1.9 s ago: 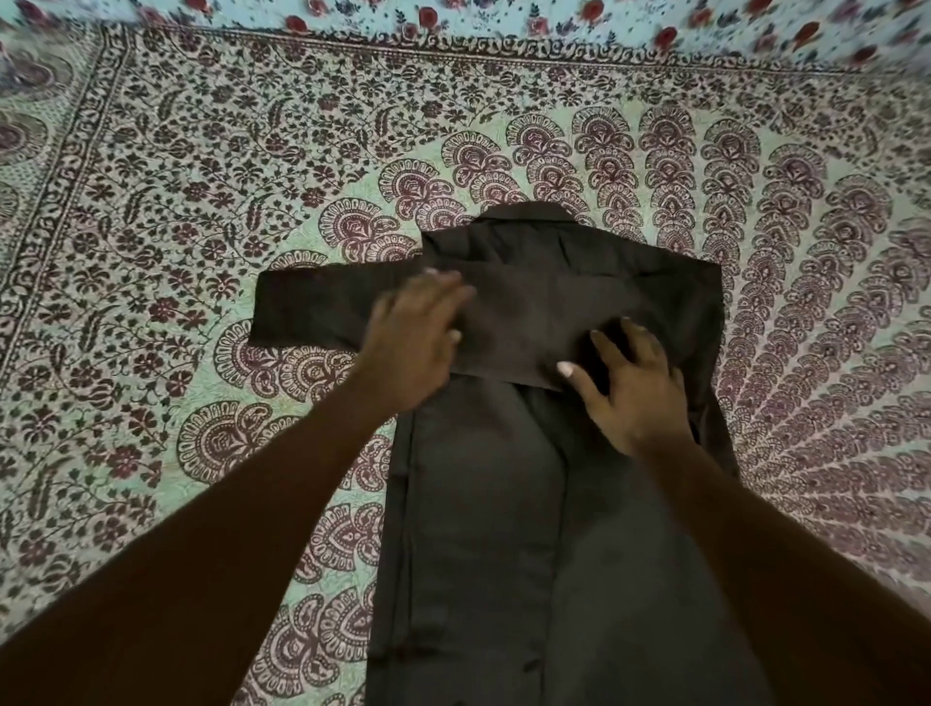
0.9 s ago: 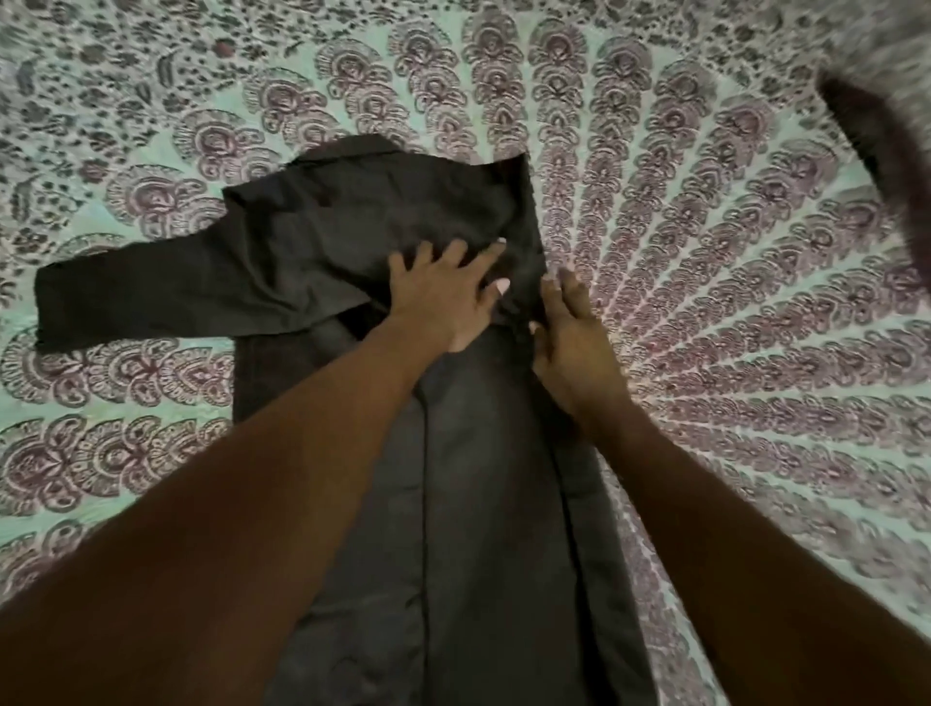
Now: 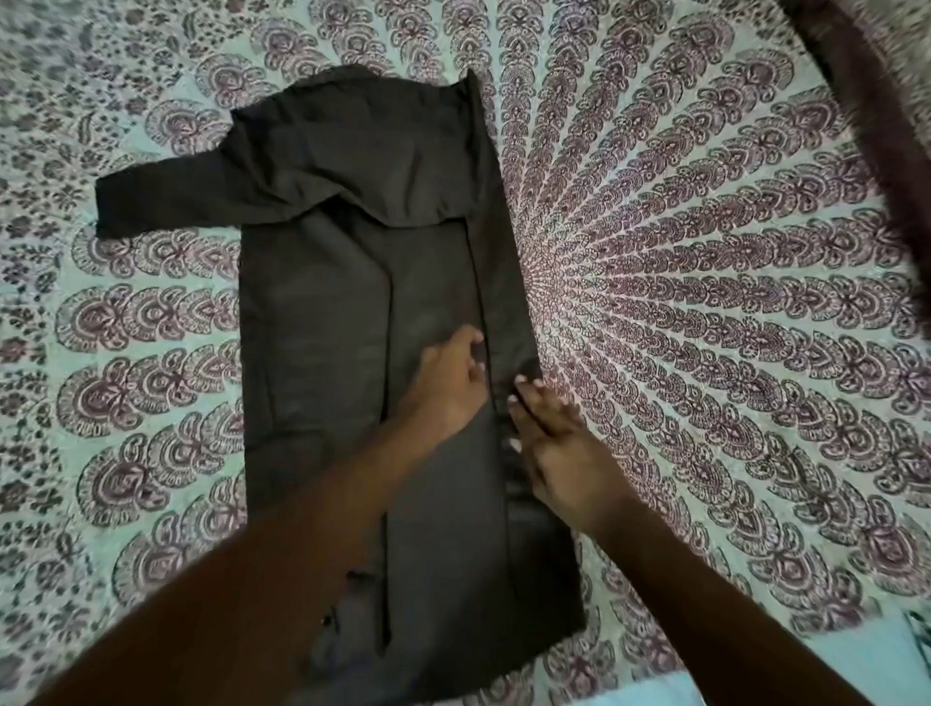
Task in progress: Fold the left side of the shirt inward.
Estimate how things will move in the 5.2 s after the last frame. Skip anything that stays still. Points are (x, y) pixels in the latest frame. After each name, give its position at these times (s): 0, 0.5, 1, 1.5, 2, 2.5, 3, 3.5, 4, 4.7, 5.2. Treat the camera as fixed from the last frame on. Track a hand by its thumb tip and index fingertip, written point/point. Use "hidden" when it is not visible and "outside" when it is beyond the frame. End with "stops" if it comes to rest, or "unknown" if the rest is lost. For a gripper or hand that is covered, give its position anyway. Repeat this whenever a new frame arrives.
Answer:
dark brown shirt: (390, 342) (393, 388) (386, 403) (376, 382) (375, 369) (373, 344) (368, 327) (372, 320) (369, 322) (375, 361) (373, 383)
left hand: (470, 373)/(480, 350) (499, 542)/(486, 517) (460, 571)/(475, 523) (467, 576)/(473, 514) (494, 566)/(478, 475) (484, 342)/(476, 314) (485, 345)/(477, 315) (486, 355)/(479, 320) (485, 354)/(476, 321) (480, 372)/(478, 340) (497, 611)/(468, 530)
right hand: (523, 454)/(515, 399) (554, 496)/(505, 448) (509, 437)/(457, 415) (485, 412)/(457, 422) (472, 366)/(445, 348) (431, 228)/(432, 200) (383, 182)/(390, 184) (398, 113)/(393, 111) (434, 236)/(418, 195) (480, 296)/(468, 261) (500, 520)/(490, 455)

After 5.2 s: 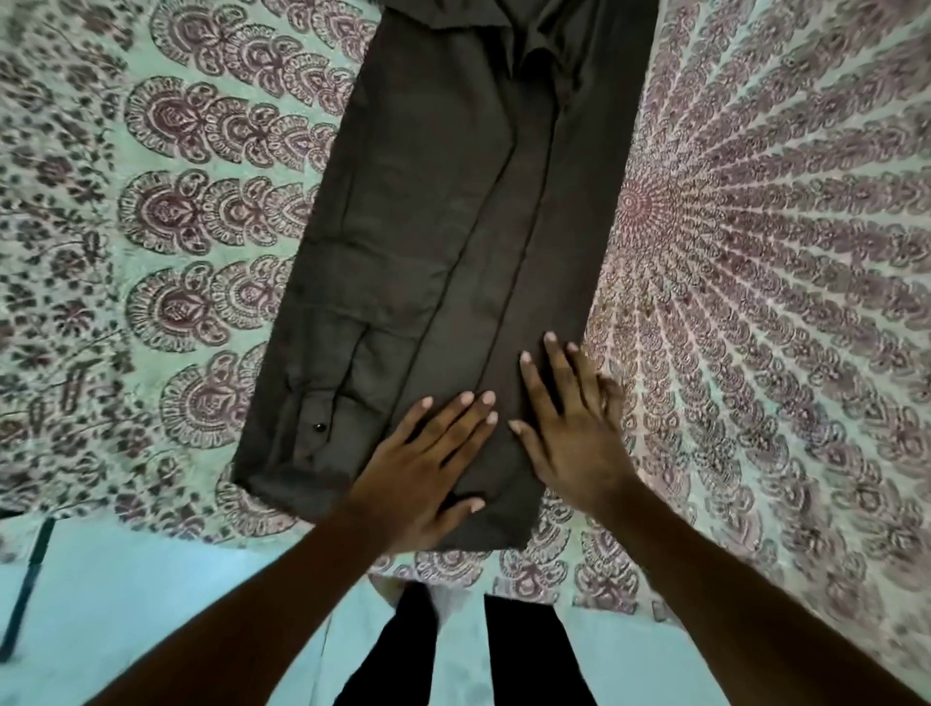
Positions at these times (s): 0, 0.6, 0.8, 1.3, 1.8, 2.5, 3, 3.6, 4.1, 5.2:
dark brown shirt: (458, 233) (479, 191) (479, 176) (480, 151) (456, 56) (474, 178) (466, 241) (463, 248) (461, 233) (488, 155)
left hand: (479, 494)/(483, 413) (436, 198)/(441, 170) (400, 63)/(395, 45) outside outside (470, 315)/(499, 300) (392, 438)/(449, 419) (392, 477)/(435, 455) (499, 271)/(526, 219) (490, 218)/(504, 179)
right hand: (517, 418)/(533, 358) (518, 237)/(527, 209) (508, 118)/(519, 95) outside/(457, 13) outside (565, 264)/(568, 254) (490, 387)/(528, 361) (498, 428)/(542, 380) (538, 301)/(576, 264) outside

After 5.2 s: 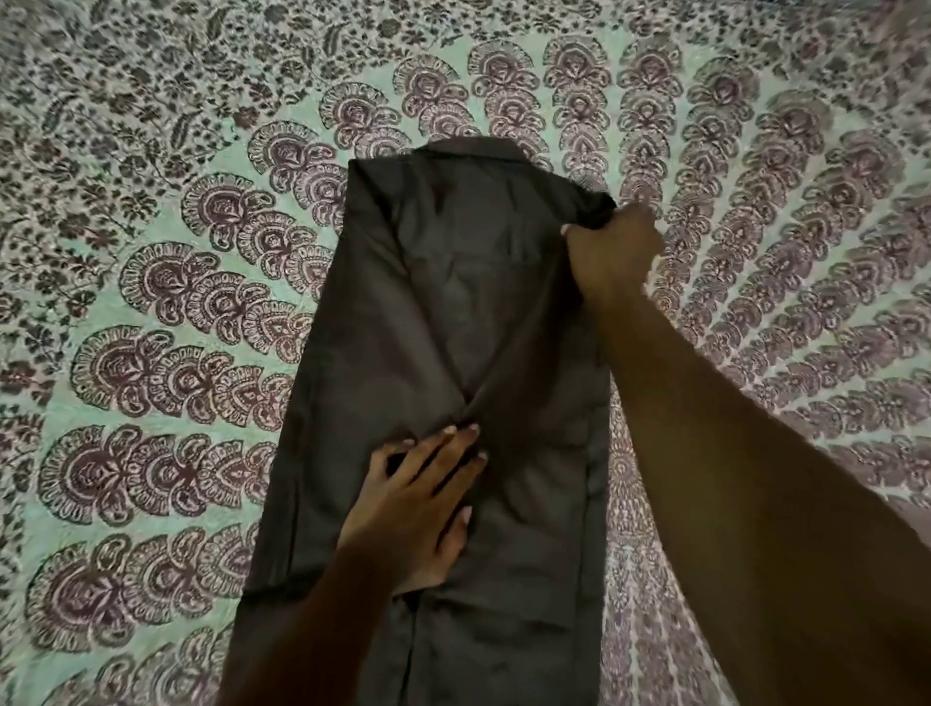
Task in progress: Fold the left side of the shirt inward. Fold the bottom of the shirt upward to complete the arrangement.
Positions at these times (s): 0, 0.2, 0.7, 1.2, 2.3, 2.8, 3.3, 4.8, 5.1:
dark brown shirt: (451, 437) (454, 432) (446, 428) (445, 419) (436, 492) (425, 547) (418, 577) (428, 489) (437, 453)
left hand: (463, 510)/(474, 454) (464, 510)/(474, 456) (462, 514)/(473, 459) (461, 514)/(469, 456) (463, 515)/(462, 459) outside/(443, 609) outside/(343, 684) (269, 529)/(288, 500) (261, 474)/(270, 500)
right hand: (574, 227)/(618, 214) (591, 209)/(611, 214) (551, 230)/(585, 199) (530, 289)/(552, 253) (526, 557)/(538, 496) outside outside (594, 578)/(565, 557) (572, 485)/(596, 482)

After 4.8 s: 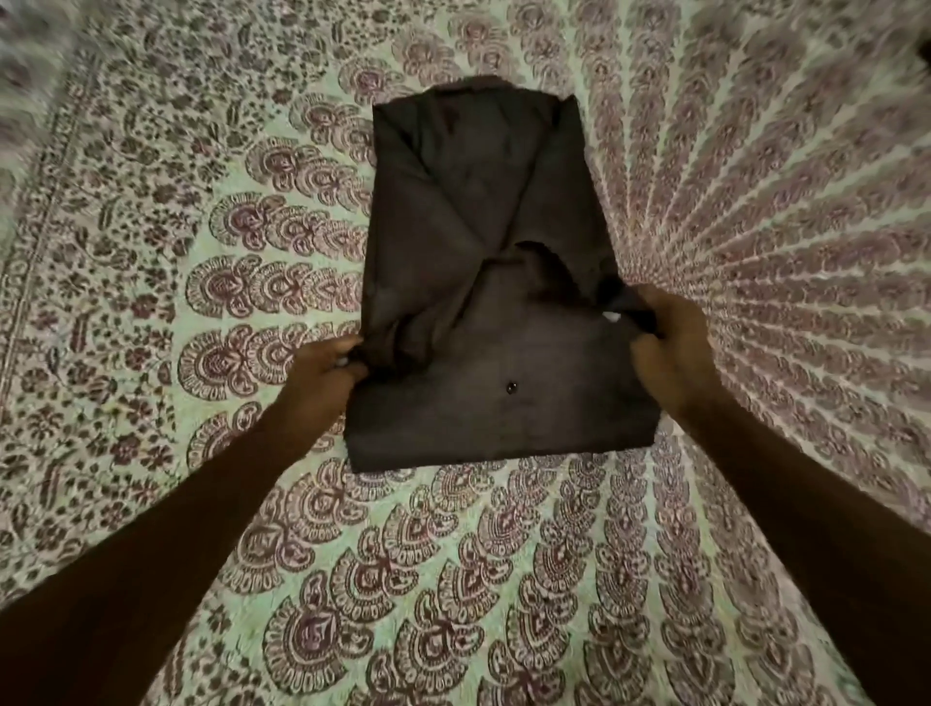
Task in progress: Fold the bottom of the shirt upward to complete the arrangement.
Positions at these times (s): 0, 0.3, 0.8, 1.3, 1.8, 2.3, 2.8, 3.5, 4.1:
dark brown shirt: (492, 298) (490, 288) (492, 275) (498, 264) (489, 263) (486, 139) (484, 152) (478, 158) (487, 137)
left hand: (371, 370)/(382, 345) (357, 328)/(367, 350) (474, 355)/(466, 300) (478, 349)/(474, 296) (385, 463)/(394, 430) (340, 139)/(361, 147) (391, 89)/(389, 73) (453, 196)/(437, 147) (420, 196)/(409, 195)
right hand: (628, 328)/(604, 319) (597, 298)/(615, 289) (505, 358)/(499, 316) (564, 340)/(583, 292) (621, 427)/(601, 389) (635, 132)/(619, 120) (571, 65)/(576, 45) (488, 161)/(513, 114) (345, 99)/(416, 149)

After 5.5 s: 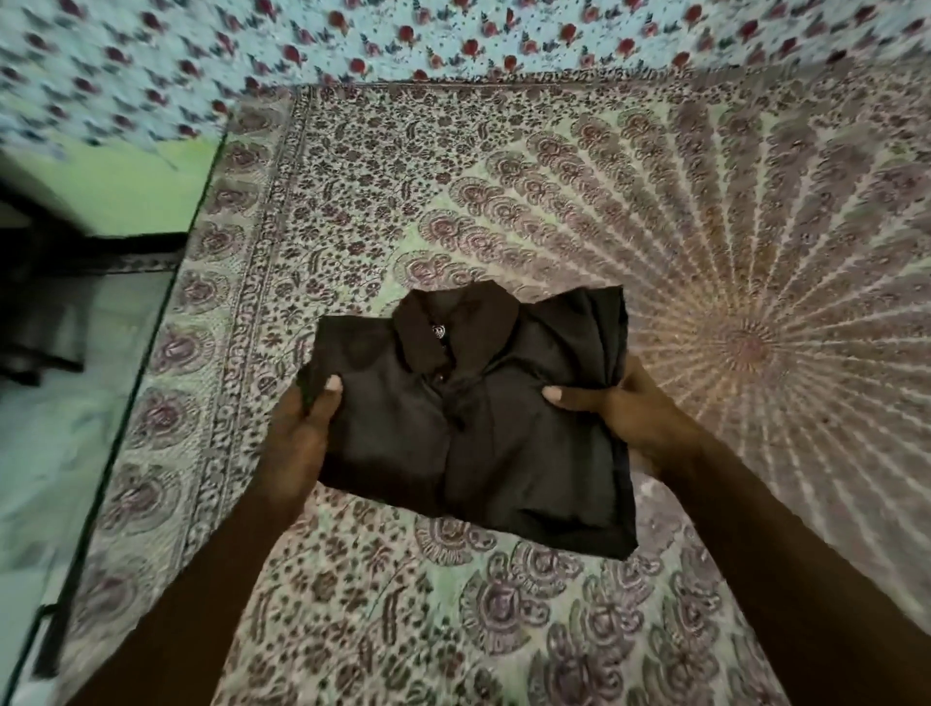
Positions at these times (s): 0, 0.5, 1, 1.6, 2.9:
dark brown shirt: (473, 415) (267, 542) (246, 583) (261, 578) (252, 574)
left hand: (339, 376)/(346, 363) (129, 506)/(132, 498) (121, 648)/(117, 624) (159, 518)/(151, 519) (200, 605)/(193, 550)
right hand: (548, 392)/(546, 359) (342, 516)/(342, 487) (294, 675)/(345, 607) (355, 508)/(372, 503) (327, 611)/(388, 557)

